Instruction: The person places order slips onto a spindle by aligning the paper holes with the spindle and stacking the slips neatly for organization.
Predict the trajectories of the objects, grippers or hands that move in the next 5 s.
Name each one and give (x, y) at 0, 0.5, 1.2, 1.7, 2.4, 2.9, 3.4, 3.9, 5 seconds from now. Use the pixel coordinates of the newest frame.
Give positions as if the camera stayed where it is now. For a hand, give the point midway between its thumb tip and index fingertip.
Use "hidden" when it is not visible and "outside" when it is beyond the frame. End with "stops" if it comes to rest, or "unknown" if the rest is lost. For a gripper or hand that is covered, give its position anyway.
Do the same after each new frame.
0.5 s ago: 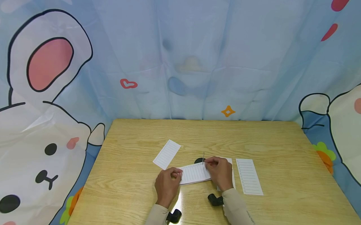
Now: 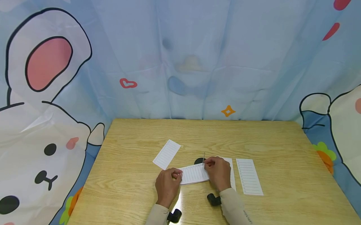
white lined order slip: (194, 173) (193, 173) (193, 175) (194, 176) (184, 182) stops
left hand: (191, 172) (191, 172) (192, 174) (193, 176) (183, 170) (174, 166) (172, 164) stops
right hand: (214, 161) (214, 162) (217, 166) (217, 166) (218, 154) (212, 149) (199, 146) (188, 143) (180, 142)

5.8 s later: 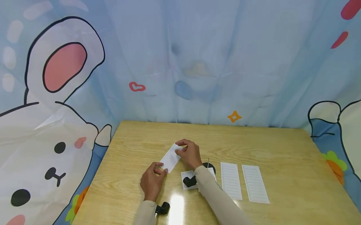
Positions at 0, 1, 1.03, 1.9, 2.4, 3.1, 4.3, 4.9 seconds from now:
white lined order slip: (171, 158) (172, 158) (172, 158) (171, 160) (171, 160) (171, 157) (166, 153) (163, 152)
left hand: (176, 165) (176, 164) (176, 164) (176, 163) (176, 163) (175, 163) (170, 160) (163, 157)

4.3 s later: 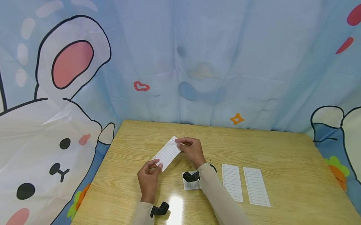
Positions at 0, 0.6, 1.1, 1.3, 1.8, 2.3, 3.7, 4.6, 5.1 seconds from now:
white lined order slip: (168, 153) (165, 152) (170, 151) (173, 152) (183, 154) (195, 156) (201, 164) (201, 167) (201, 168)
left hand: (171, 160) (165, 157) (167, 154) (169, 154) (178, 154) (190, 155) (197, 162) (197, 165) (197, 166)
right hand: (187, 142) (185, 141) (191, 142) (196, 143) (207, 147) (219, 148) (223, 156) (224, 159) (223, 160)

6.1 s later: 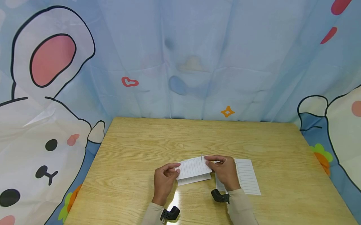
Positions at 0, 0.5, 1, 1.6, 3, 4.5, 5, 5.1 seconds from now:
white lined order slip: (219, 183) (219, 183) (219, 183) (219, 183) (219, 183) (222, 175) (219, 173) (219, 173)
left hand: (190, 166) (190, 168) (191, 170) (190, 171) (200, 177) (204, 182) stops
right hand: (215, 158) (215, 161) (215, 163) (214, 165) (223, 161) (234, 162) stops

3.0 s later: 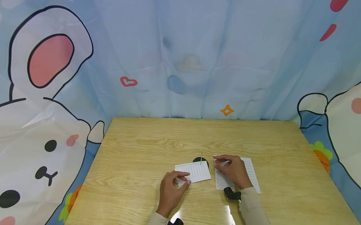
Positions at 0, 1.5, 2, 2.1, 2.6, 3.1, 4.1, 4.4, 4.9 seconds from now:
white lined order slip: (223, 177) (220, 173) (217, 171) (217, 172) (218, 173) (217, 172) (205, 171) (200, 171) (198, 175)
left hand: (200, 176) (204, 181) (204, 181) (204, 181) (205, 181) (205, 181) (204, 177) (201, 175) (199, 173)
right hand: (223, 160) (234, 160) (234, 159) (235, 159) (236, 159) (236, 159) (228, 161) (226, 161) (225, 161)

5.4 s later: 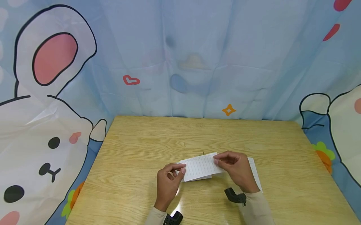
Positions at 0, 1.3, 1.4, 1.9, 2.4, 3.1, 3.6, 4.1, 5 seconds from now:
white lined order slip: (200, 167) (194, 159) (194, 159) (193, 161) (192, 162) (193, 163) (193, 166) (193, 169) (193, 170)
left hand: (195, 165) (188, 156) (187, 156) (187, 158) (186, 159) (187, 161) (188, 163) (189, 165) (189, 167)
right hand: (223, 157) (216, 148) (216, 149) (215, 150) (214, 151) (214, 153) (215, 156) (216, 159) (215, 162)

